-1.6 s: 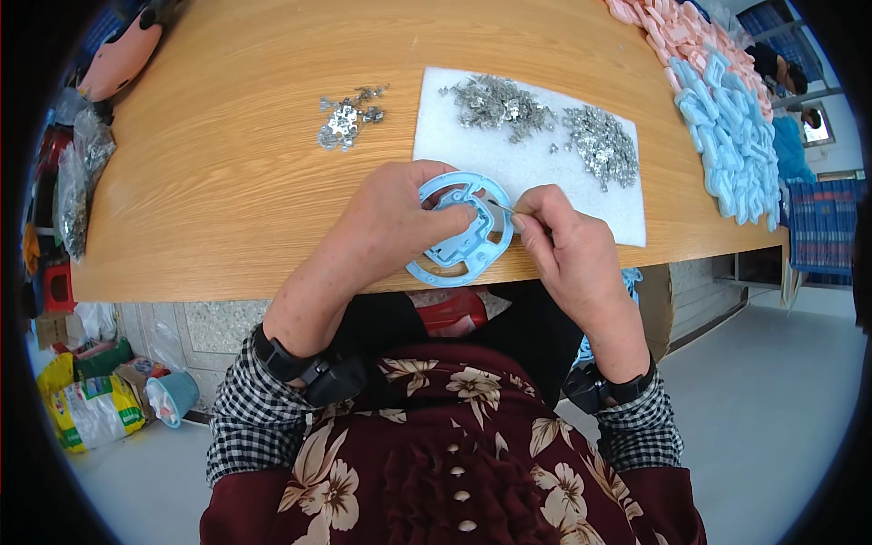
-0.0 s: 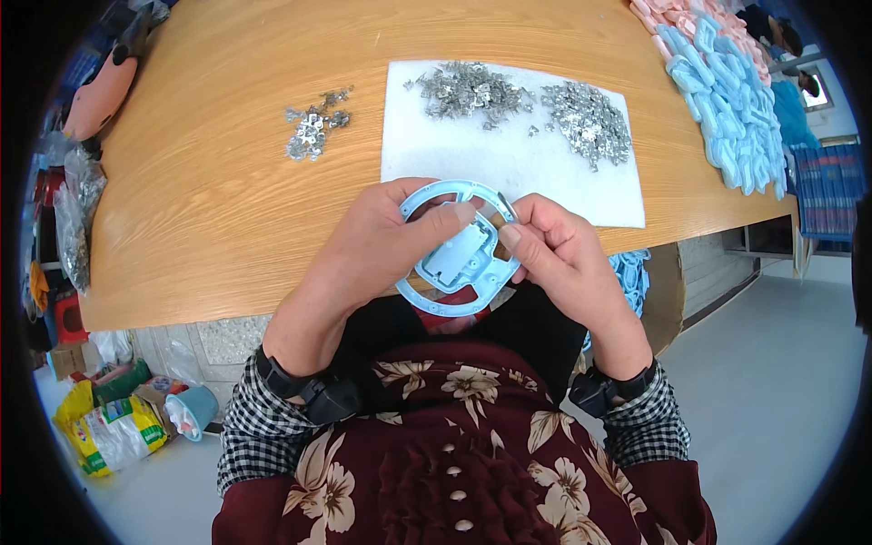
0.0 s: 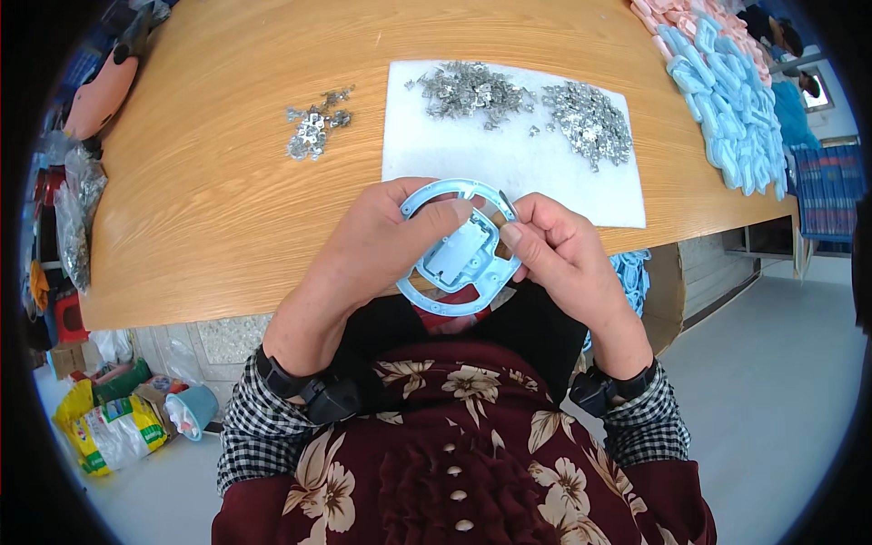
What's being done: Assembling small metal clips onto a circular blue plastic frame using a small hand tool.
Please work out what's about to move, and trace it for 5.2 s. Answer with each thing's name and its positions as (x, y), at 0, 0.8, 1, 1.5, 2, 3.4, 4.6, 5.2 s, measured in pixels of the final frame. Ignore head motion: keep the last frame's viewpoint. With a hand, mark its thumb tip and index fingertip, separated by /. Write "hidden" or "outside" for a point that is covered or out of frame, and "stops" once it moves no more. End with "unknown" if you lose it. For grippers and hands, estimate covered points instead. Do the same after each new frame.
circular blue plastic frame: (458, 247) (459, 248) (459, 248) (459, 249) (454, 248) (627, 256) (653, 313) hidden
small thin hand tool: (507, 204) (505, 211) (507, 209) (507, 209) (503, 208) (660, 261) (694, 332) (697, 344)
left hand: (469, 219)/(472, 205) (466, 237)/(459, 218) (468, 235)/(459, 218) (470, 234)/(461, 217) (461, 228)/(461, 217) (439, 208)/(445, 200) (388, 200)/(398, 194) (382, 199)/(391, 196)
right hand: (506, 230)/(499, 236) (501, 236)/(498, 238) (505, 235)/(499, 236) (503, 234)/(497, 235) (498, 234)/(492, 232) (660, 261)/(651, 258) (679, 327)/(670, 334) (701, 329)/(692, 328)

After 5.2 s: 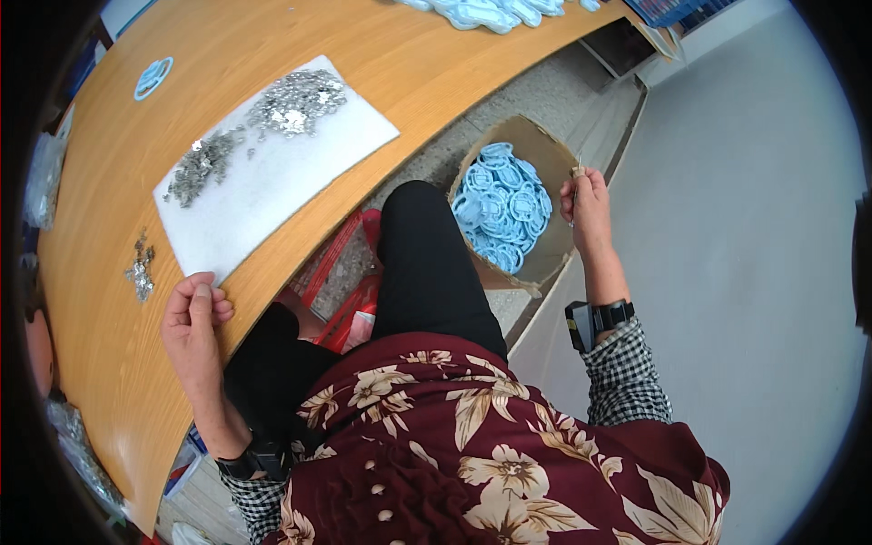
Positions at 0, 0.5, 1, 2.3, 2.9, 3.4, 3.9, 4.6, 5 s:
small thin hand tool: (576, 184) (387, 89) (353, 59) stops
left hand: (200, 284)/(209, 277) (217, 281)/(224, 276) (235, 274)/(242, 268) (210, 286)/(220, 280) (226, 281)/(232, 274) (166, 340)/(169, 333) (150, 362)/(163, 367) (170, 367)/(174, 383) (191, 378)/(190, 389)
right hand: (581, 169)/(572, 175) (407, 98)/(414, 96) (368, 57)/(377, 53) (409, 73)/(416, 70) (434, 69)/(438, 61) (432, 66)/(435, 55) (421, 78)/(427, 64) (430, 86)/(429, 72) (433, 98)/(427, 87)

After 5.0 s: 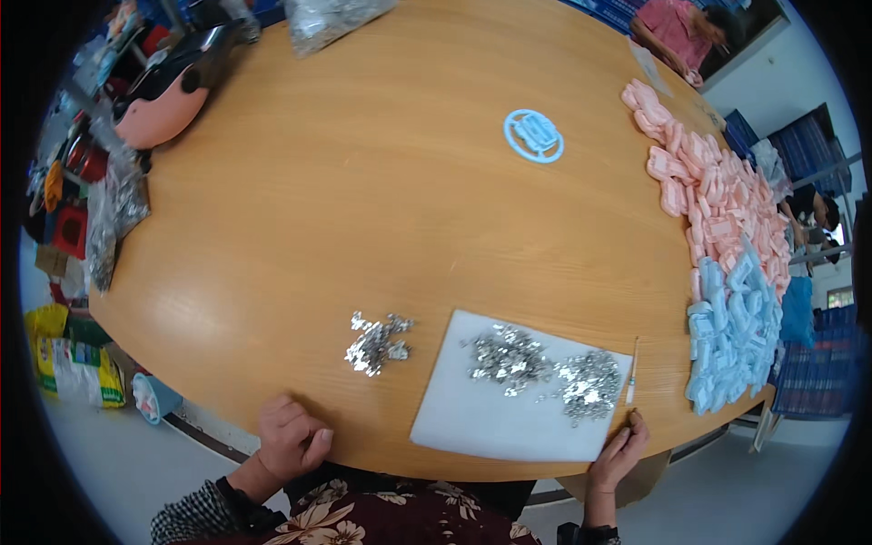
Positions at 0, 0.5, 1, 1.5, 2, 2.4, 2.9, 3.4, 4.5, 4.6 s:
circular blue plastic frame: (534, 135) (534, 135) (518, 137) (459, 163) stops
clear plastic bag of metal clips: (101, 243) (101, 243) (101, 243) (101, 243) (101, 243) (101, 243) (101, 243) (101, 243) (85, 247) (81, 247)
left hand: (329, 430)/(320, 434) (346, 425)/(332, 428) (344, 425)/(329, 428) (294, 416)/(299, 418) (171, 316)/(168, 317) (166, 312)/(163, 319) (172, 310)/(168, 304) (180, 312)/(178, 304) (76, 231)/(86, 218) (72, 230)/(82, 216)
right hand: (629, 430)/(635, 416) (621, 393)/(636, 367) (499, 163)/(514, 132) (473, 255)/(489, 219) (488, 268)/(495, 227) (505, 257)/(506, 219) (492, 263)/(495, 216) (482, 272)/(488, 224) (220, 380)/(230, 354) (219, 378)/(229, 352)

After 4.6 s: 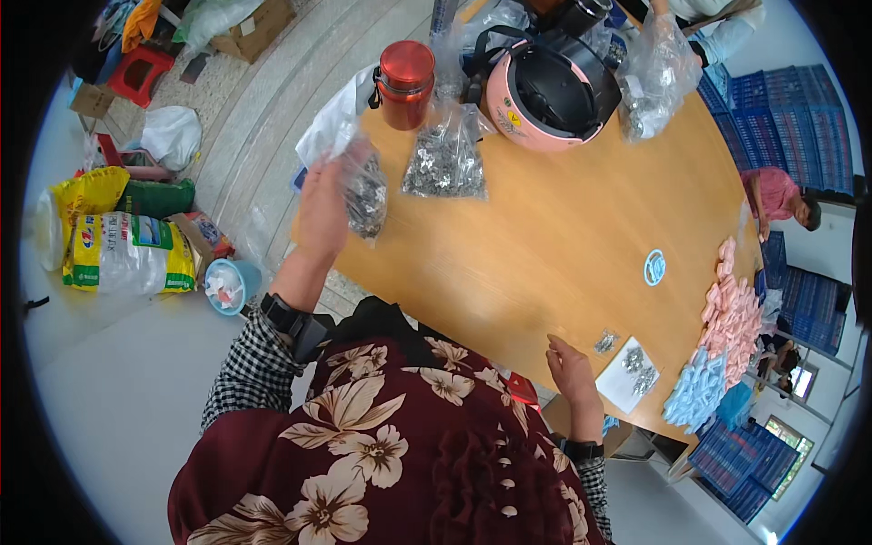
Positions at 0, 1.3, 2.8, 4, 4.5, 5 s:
clear plastic bag of metal clips: (362, 192) (395, 163) (462, 166) (458, 161) (464, 159) (456, 186)
clear plastic bag of metal clips: (444, 161) (469, 128) (554, 165) (600, 216) stops
left hand: (340, 161)/(354, 144) (374, 168)/(379, 153) (462, 174)/(451, 152) (404, 264)/(400, 261) (463, 152)/(467, 147) (448, 165)/(454, 162)
right hand: (550, 353)/(552, 337) (485, 136)/(480, 133) (530, 181)/(527, 175) (507, 375)/(509, 368) stops

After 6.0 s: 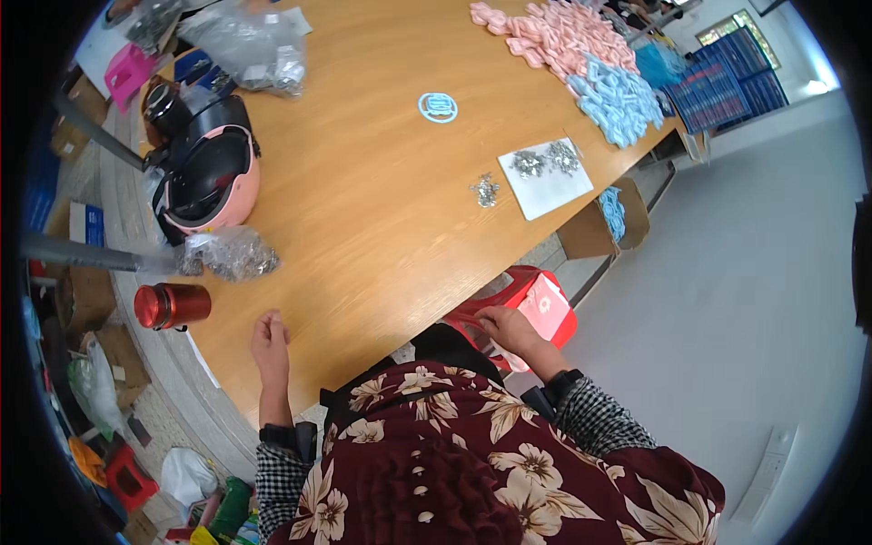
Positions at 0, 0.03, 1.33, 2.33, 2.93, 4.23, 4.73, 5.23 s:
white foam mat with metal clips: (545, 177) (545, 177) (545, 177) (545, 177) (545, 177) (547, 182) (526, 172) (398, 273)
small pile of metal clips: (485, 191) (485, 191) (483, 198) hidden (494, 210) stops
left hand: (270, 314)/(269, 309) (277, 318)/(278, 314) (300, 330)/(305, 342) (295, 337)/(296, 349) (290, 325)/(289, 340) (509, 164)/(497, 161) (477, 155)/(468, 153) (323, 305)/(315, 299)
right hand: (482, 322)/(480, 315) (482, 319)/(481, 312) (476, 196)/(481, 185) (477, 207)/(474, 186) unknown

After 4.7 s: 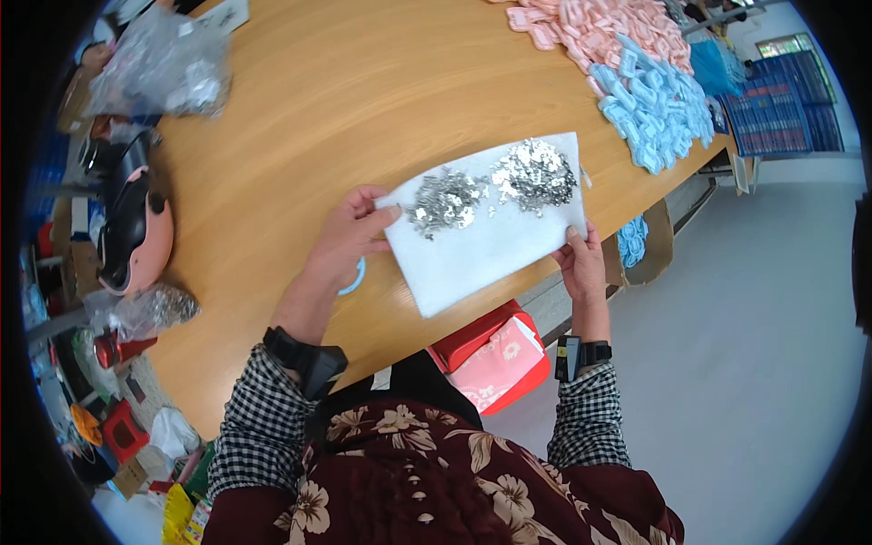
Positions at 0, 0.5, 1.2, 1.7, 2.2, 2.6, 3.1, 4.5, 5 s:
white foam mat with metal clips: (486, 221) (293, 347) (225, 377) (224, 372) (224, 372) (218, 389) stops
small pile of metal clips: (436, 264) (436, 264) (436, 264) (438, 265) (434, 243) (436, 261) (349, 307) (283, 338) (283, 341)
left hand: (395, 208)/(390, 198) (226, 367)/(221, 357) (188, 375)/(185, 362) (180, 389)/(176, 381) (270, 400)/(272, 395) (290, 395)/(286, 390) (286, 386)/(276, 376) stops
right hand: (574, 227)/(575, 216) (389, 320)/(388, 305) (322, 356)/(325, 344) (436, 272)/(462, 244) (426, 245)/(430, 237) (431, 261)/(439, 257) (347, 308)/(350, 302) (314, 284)/(318, 285) (294, 322)/(294, 316)

